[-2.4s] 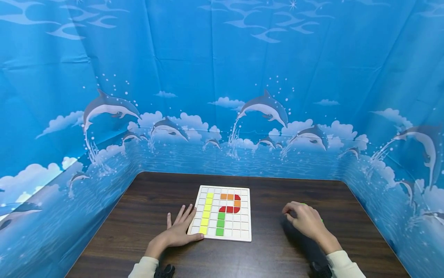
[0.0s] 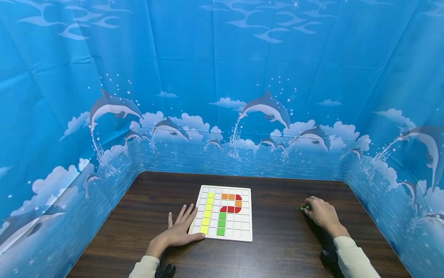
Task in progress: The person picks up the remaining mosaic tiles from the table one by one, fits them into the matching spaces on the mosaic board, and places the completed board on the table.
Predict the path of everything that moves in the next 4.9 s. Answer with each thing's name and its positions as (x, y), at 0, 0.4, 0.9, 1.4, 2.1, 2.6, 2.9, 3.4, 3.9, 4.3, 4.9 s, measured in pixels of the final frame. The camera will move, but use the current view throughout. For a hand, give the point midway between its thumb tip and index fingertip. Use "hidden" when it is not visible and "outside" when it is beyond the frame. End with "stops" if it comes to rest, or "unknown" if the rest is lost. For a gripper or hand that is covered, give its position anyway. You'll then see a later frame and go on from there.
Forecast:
green square mosaic tile: (305, 207) (304, 207) (300, 208) (293, 210) (278, 210) (269, 212) (263, 214) (251, 218) (242, 222) (235, 225) (229, 231)
right hand: (299, 210) (298, 210) (292, 211) (286, 213) (272, 215) (263, 217) (257, 219) (246, 222) (237, 226) (230, 230) (222, 235)

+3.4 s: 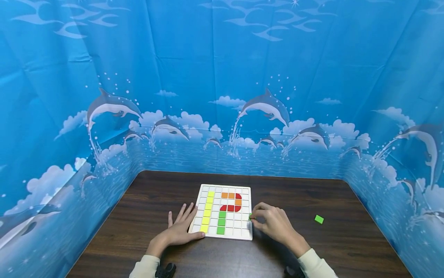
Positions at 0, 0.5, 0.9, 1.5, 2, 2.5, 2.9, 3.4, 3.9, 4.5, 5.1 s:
green square mosaic tile: (251, 217) (242, 221) (235, 224) (229, 230) stops
right hand: (246, 221) (237, 225) (230, 229) (222, 234) (223, 236) (225, 236) (226, 235) (236, 230) (252, 224) (275, 223) (297, 222)

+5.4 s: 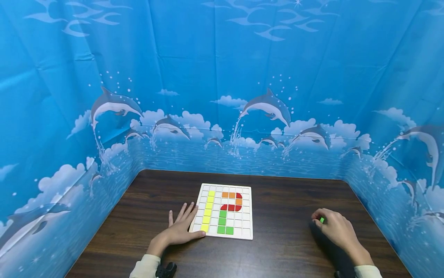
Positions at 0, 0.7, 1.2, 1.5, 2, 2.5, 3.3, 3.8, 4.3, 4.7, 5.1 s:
green square mosaic tile: (322, 220) (319, 219) (319, 220) (319, 219) (317, 219) (310, 219) (286, 215) (272, 215) (261, 216) (253, 218) (245, 221)
right hand: (308, 221) (316, 221) (314, 222) (314, 222) (313, 223) (305, 222) (281, 220) (268, 220) (257, 220) (249, 221) (241, 226)

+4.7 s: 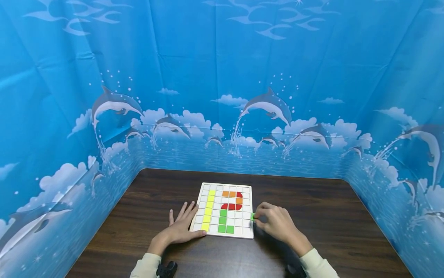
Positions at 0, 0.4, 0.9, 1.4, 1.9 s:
green square mosaic tile: (253, 217) (246, 220) (239, 228) stops
right hand: (249, 221) (242, 225) (234, 231) stops

